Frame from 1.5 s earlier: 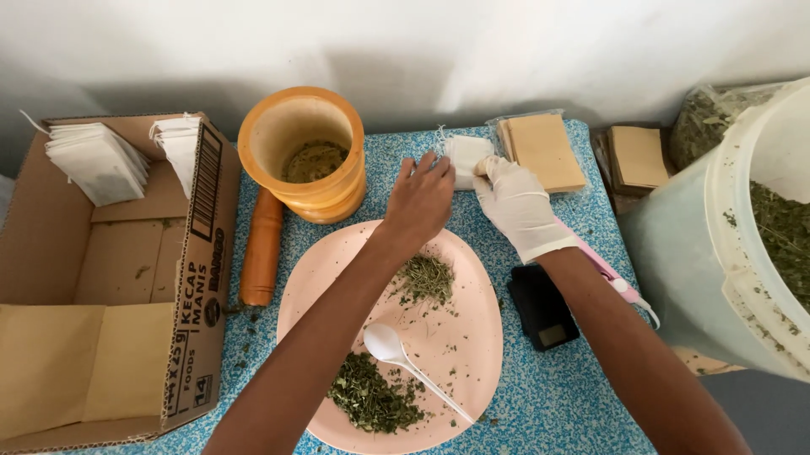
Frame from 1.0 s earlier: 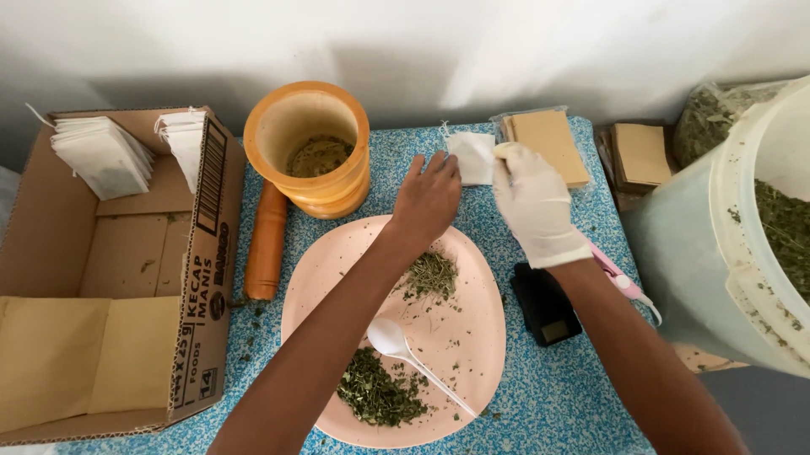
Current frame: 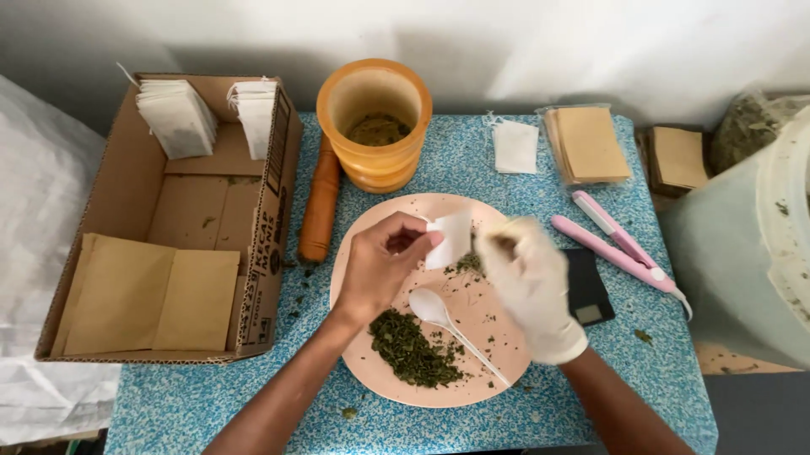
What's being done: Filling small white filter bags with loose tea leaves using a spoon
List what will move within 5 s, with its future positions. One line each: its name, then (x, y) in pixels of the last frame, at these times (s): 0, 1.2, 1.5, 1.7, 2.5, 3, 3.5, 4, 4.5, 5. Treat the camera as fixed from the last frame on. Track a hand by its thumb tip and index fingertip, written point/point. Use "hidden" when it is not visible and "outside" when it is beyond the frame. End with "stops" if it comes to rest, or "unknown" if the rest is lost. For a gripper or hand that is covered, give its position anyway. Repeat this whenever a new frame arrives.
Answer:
small white filter bag: (448, 239) (451, 277) (453, 281) (451, 281) (448, 298) (434, 317) (434, 300) (438, 307) (442, 309) (452, 288)
left hand: (436, 239)/(432, 235) (435, 280)/(461, 267) (432, 279)/(458, 272) (426, 280)/(452, 274) (439, 273)/(457, 268) (441, 283)/(452, 282) (436, 275)/(450, 271) (436, 283)/(456, 277) (443, 286)/(463, 282) (461, 306)/(465, 264)
right hand: (483, 244)/(484, 238) (455, 273)/(450, 266) (460, 278)/(457, 271) (461, 271)/(462, 253) (462, 281)/(466, 267) (454, 312)/(453, 292) (448, 310)/(446, 283) (451, 320)/(453, 302) (454, 333)/(449, 312) (453, 310)/(448, 292)

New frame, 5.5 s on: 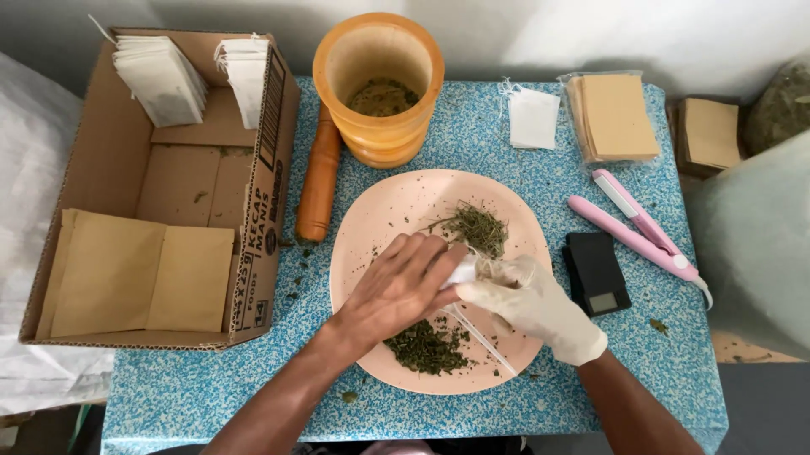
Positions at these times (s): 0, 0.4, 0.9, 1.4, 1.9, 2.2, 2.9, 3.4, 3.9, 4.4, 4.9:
small white filter bag: (461, 272) (458, 264) (461, 249) (453, 271) (451, 278) (455, 280) (435, 250) (413, 235) (397, 234) (391, 232) (401, 240)
white plastic spoon: (464, 322) (464, 322) (464, 322) (464, 322) (464, 322) (464, 322) (464, 322) (465, 294) (466, 280) (459, 328) (465, 336)
left hand: (463, 295)/(462, 256) (474, 310)/(463, 235) (471, 296)/(475, 226) (473, 297)/(469, 239) (471, 301)/(470, 255) (476, 304)/(474, 258) (455, 271)/(451, 229) (432, 259)/(428, 216) (414, 259)/(406, 212) (408, 259)/(400, 210) (420, 267)/(412, 217)
right hand: (467, 285)/(465, 290) (473, 277)/(483, 305) (473, 267)/(461, 275) (463, 298)/(455, 271) (453, 282)/(457, 289) (469, 295)/(463, 281) (481, 282)/(480, 263) (467, 321)/(484, 307) (481, 298)/(453, 273) (474, 314)/(458, 317) (472, 327)/(458, 328)

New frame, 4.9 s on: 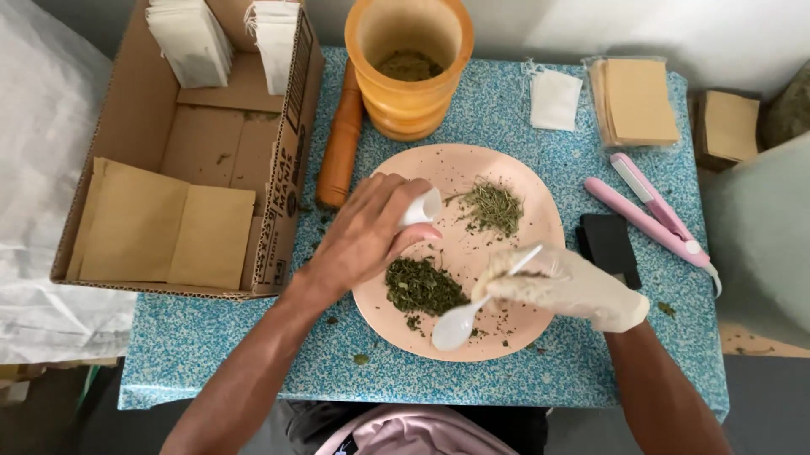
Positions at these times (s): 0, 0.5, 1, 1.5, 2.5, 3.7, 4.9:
small white filter bag: (421, 209) (427, 213) (429, 215) (439, 229) (440, 235) (440, 231) (438, 225)
white plastic spoon: (482, 301) (471, 280) (530, 258) (503, 257) (551, 218) (482, 217) (489, 247)
left hand: (438, 235)/(433, 186) (442, 243)/(440, 195) (445, 243)/(443, 194) (455, 255)/(451, 209) (459, 278)/(444, 208) (463, 263)/(444, 199) (454, 253)/(449, 193)
right hand: (487, 296)/(473, 298) (482, 273)/(464, 268) (531, 244)/(523, 235) (497, 240)/(497, 255) (584, 196)/(553, 216) (464, 212)/(470, 239) (498, 225)/(489, 239)

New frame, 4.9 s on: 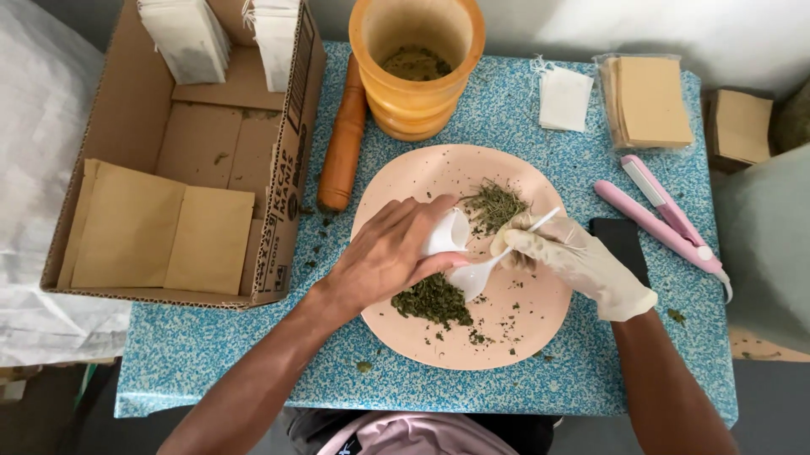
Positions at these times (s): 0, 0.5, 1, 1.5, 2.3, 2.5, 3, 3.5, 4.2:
white plastic spoon: (499, 257) (505, 253) (516, 269) (496, 259) (551, 238) (573, 212) (554, 215) (491, 222) (504, 247)
right hand: (507, 233)/(497, 246) (512, 220)/(504, 239) (517, 245)/(507, 251) (504, 237)/(492, 248) (568, 209)/(555, 233) (611, 183)/(591, 213) (582, 202)/(552, 209) (473, 215)/(480, 239) (491, 237)/(491, 229)

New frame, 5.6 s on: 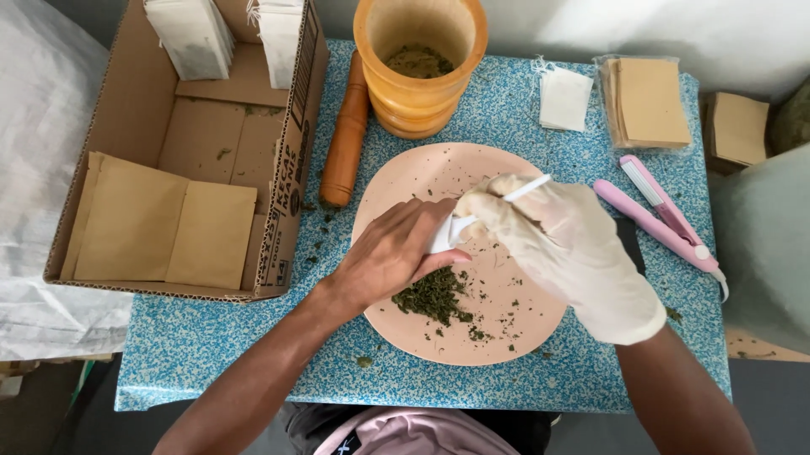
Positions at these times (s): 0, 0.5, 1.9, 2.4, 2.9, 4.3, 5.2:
small white filter bag: (442, 236) (446, 235) (440, 217) (442, 221) (445, 234) (437, 215) (434, 214)
white plastic spoon: (487, 211) (522, 217) (496, 269) (524, 258) (551, 205) (526, 240) (502, 297)
left hand: (466, 264)/(454, 204) (458, 248)/(460, 201) (459, 238)/(453, 188) (460, 247)/(449, 195) (467, 264)/(454, 203) (456, 235)/(440, 195) (457, 236)/(435, 192)
right hand: (476, 208)/(477, 212) (520, 205)/(507, 194) (498, 249)/(493, 260) (541, 232)/(527, 247) (570, 184)/(546, 208) (531, 244)/(530, 237) (519, 333)/(512, 295)

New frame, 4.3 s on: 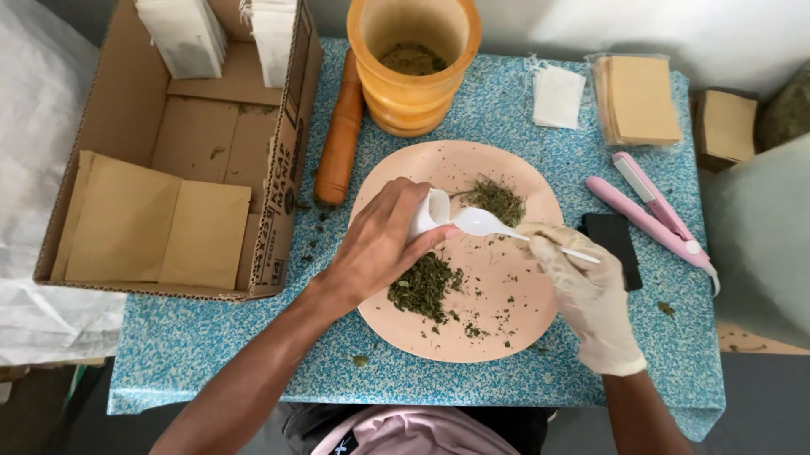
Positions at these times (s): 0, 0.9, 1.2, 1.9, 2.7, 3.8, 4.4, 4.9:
small white filter bag: (430, 212) (428, 212) (438, 224) (451, 207) (434, 211) (440, 220) (439, 226) (448, 237)
white plastic spoon: (519, 236) (496, 294) (492, 299) (492, 299) (494, 301) (501, 279) (551, 264) (532, 233)
left hand: (450, 232)/(434, 193) (451, 233)/(428, 190) (460, 258)/(439, 195) (433, 216)/(443, 203) (450, 235)/(435, 185) (451, 247)/(453, 190) (450, 253)/(452, 203) (455, 262)/(464, 213)
right hand: (524, 240)/(523, 233) (514, 329)/(506, 292) (491, 299)/(505, 243) (477, 214)/(483, 207) (487, 299)/(512, 305) (498, 291)/(498, 275) (625, 227)/(593, 198) (549, 239)/(516, 235)

